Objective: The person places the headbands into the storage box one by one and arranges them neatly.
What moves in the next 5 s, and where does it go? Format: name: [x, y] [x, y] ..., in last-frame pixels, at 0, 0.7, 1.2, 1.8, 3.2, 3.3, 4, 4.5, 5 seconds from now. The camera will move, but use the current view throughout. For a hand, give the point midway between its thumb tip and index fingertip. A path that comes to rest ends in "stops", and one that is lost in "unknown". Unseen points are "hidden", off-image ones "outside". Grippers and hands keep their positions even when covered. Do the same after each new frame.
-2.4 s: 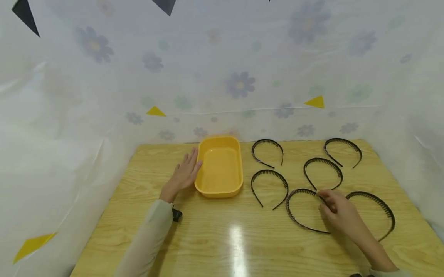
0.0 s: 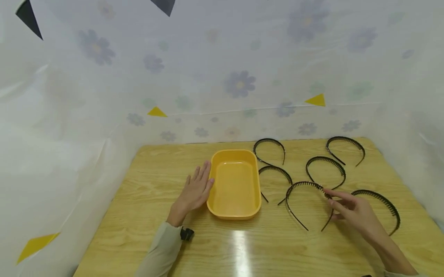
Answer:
black toothed headband: [309, 203] [291, 186] [282, 176] [264, 168] [232, 172] [232, 173] [232, 178] [232, 179] [232, 182]
right hand: [328, 196] [311, 180] [302, 169] [282, 162] [245, 163] [244, 164] [242, 170] [242, 171] [245, 176]

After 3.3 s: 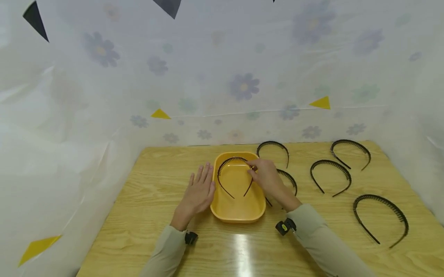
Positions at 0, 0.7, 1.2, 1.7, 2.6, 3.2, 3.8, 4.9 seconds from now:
black toothed headband: [235, 176] [235, 181] [235, 182] [235, 185] stops
right hand: [248, 167] [245, 172] [245, 174] [249, 178] [261, 173] [283, 172] [293, 175] [294, 185]

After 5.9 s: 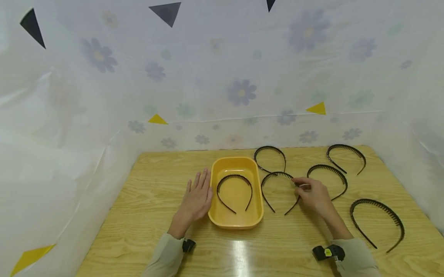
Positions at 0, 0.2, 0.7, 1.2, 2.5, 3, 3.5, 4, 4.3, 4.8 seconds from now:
black toothed headband: [280, 191] [281, 190] [283, 185] [282, 179] [259, 175] [250, 176] [243, 180] [235, 184] stops
right hand: [296, 184] [296, 183] [300, 179] [299, 174] [276, 169] [267, 169] [259, 169] [249, 174] stops

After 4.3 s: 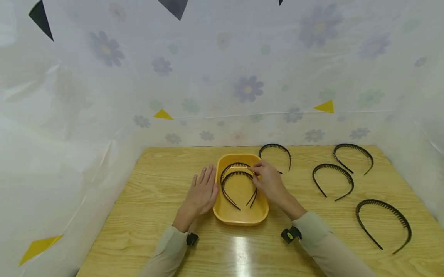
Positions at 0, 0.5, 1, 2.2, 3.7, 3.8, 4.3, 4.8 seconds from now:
right hand: [253, 173] [252, 174] [250, 175] [252, 177] [275, 173] [280, 173] [306, 174] [339, 180]

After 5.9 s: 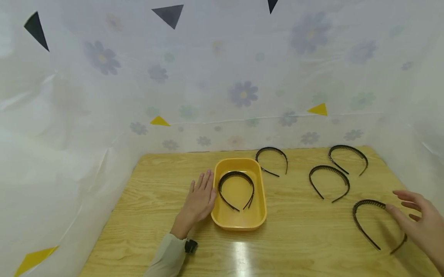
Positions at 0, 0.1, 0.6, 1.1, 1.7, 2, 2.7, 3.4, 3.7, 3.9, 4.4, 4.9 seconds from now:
black toothed headband: [379, 224] [379, 224] [379, 224] [378, 224] [377, 218] [374, 213] [362, 199] [335, 191] [325, 188] [320, 185] [305, 179] [286, 178]
right hand: [395, 197] [400, 199] [398, 211] [398, 218] [398, 216] [393, 206] [382, 197] [353, 189] [343, 184] [337, 181] [321, 176] [302, 172]

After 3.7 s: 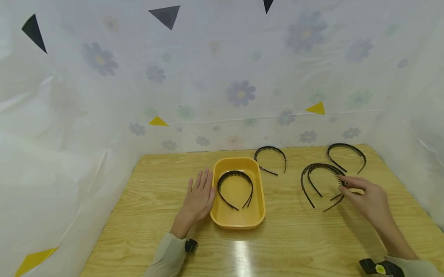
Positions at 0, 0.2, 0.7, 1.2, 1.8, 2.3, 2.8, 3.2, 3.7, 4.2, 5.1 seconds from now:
black toothed headband: [323, 186] [318, 184] [303, 178] [285, 176] [266, 177] [252, 177] [241, 179] [237, 184] [236, 185] stops
right hand: [341, 182] [335, 179] [319, 174] [300, 170] [281, 169] [266, 168] [254, 170] [248, 174] [247, 174] stops

